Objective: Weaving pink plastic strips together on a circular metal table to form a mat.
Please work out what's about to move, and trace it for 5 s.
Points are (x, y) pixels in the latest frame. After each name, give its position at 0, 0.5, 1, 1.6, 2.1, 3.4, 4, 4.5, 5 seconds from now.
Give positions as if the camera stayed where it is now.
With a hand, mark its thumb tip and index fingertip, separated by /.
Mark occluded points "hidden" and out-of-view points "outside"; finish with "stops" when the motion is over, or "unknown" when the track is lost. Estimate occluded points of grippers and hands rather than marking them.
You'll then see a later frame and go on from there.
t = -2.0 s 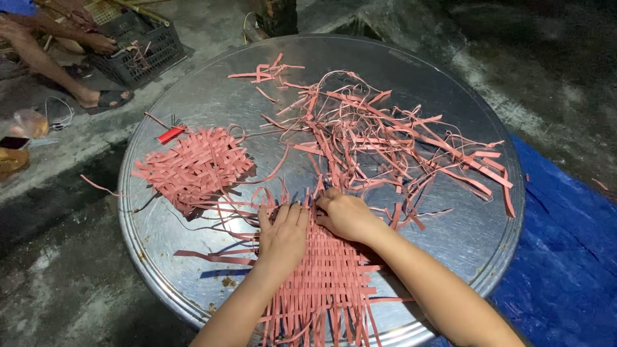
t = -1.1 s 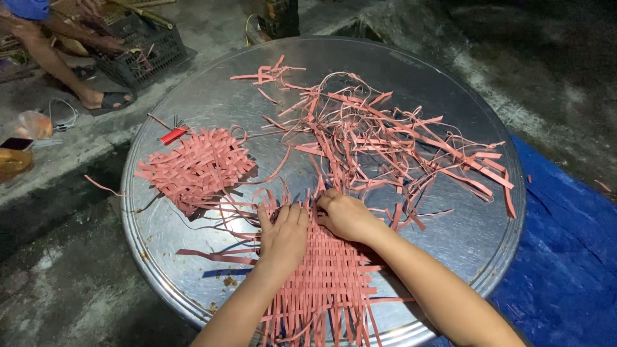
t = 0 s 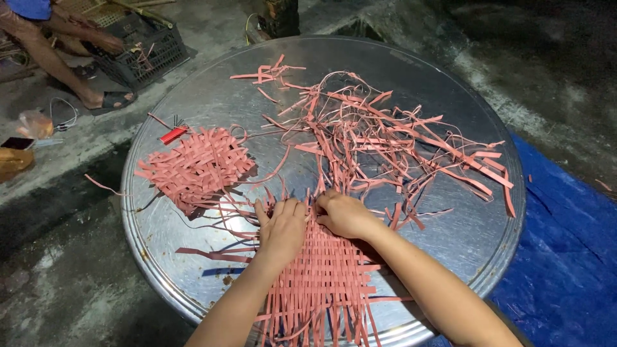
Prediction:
left hand: (305, 218)/(301, 210) (308, 214)/(302, 210) (306, 215)/(300, 211) (305, 215)/(302, 210) (302, 215)/(299, 210) (289, 200)/(289, 201) (289, 202)/(287, 206) (278, 195)/(279, 200) (287, 199)/(281, 200)
right hand: (319, 222)/(321, 210) (318, 221)/(320, 212) (319, 221)/(321, 207) (318, 219)/(320, 207) (324, 215)/(324, 214) (297, 211)/(299, 209) stops

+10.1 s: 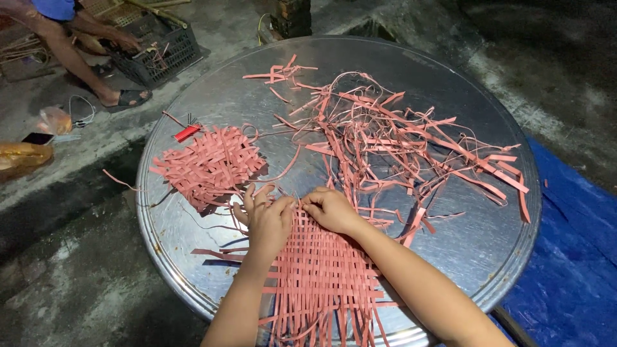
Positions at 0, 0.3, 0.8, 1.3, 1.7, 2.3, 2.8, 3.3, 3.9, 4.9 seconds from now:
left hand: (291, 207)/(292, 203) (291, 209)/(289, 208) (291, 208)/(290, 209) (289, 210)/(286, 208) (281, 205)/(274, 203) (282, 199)/(271, 204) (286, 203)/(288, 200) (297, 204)/(293, 207) (293, 200)/(291, 203) (288, 198)/(292, 196)
right hand: (304, 206)/(306, 208) (306, 208)/(306, 209) (312, 206)/(307, 203) (297, 204)/(295, 203) (294, 208)/(292, 203) (294, 203)/(297, 205) stops

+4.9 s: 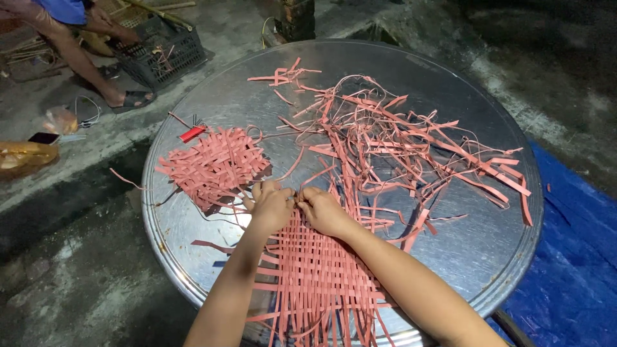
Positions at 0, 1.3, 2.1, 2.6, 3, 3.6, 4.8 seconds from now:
left hand: (291, 200)/(294, 198) (290, 204)/(292, 201) (293, 200)/(297, 192) (293, 194)/(290, 190) (294, 196)/(291, 195) (295, 201)/(291, 201) (277, 206)/(275, 207)

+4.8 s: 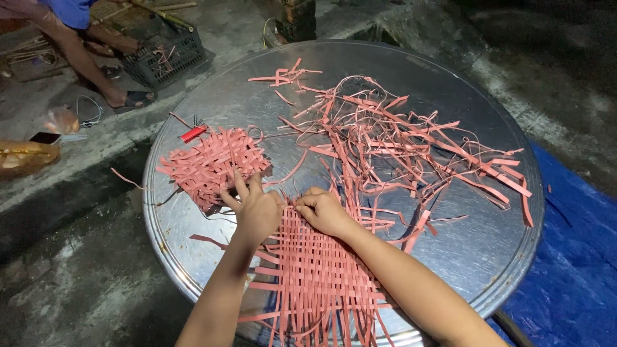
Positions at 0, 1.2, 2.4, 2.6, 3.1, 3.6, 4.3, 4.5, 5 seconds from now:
left hand: (279, 205)/(277, 206) (279, 204)/(277, 194) (281, 194)/(281, 186) (280, 196)/(284, 172) (288, 194)/(288, 191) (282, 190)/(284, 193) (282, 195)/(273, 205) (284, 200)/(283, 202) (286, 205)/(284, 207)

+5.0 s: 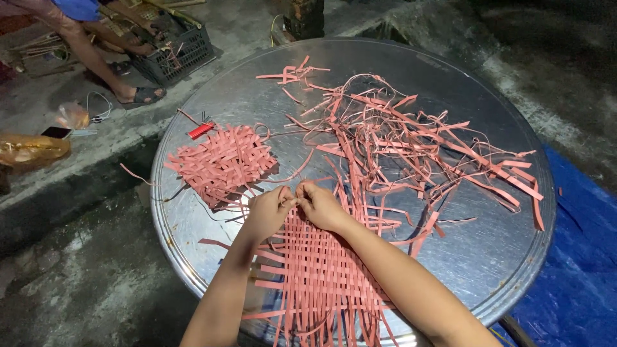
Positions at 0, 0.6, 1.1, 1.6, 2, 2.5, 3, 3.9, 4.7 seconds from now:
left hand: (292, 203)/(290, 205) (294, 208)/(296, 206) (289, 208)/(297, 200) (288, 205)/(297, 199) (291, 198)/(297, 192) (287, 202)/(293, 207) (284, 209)/(290, 210) (298, 230)/(300, 231) (310, 224)/(300, 211)

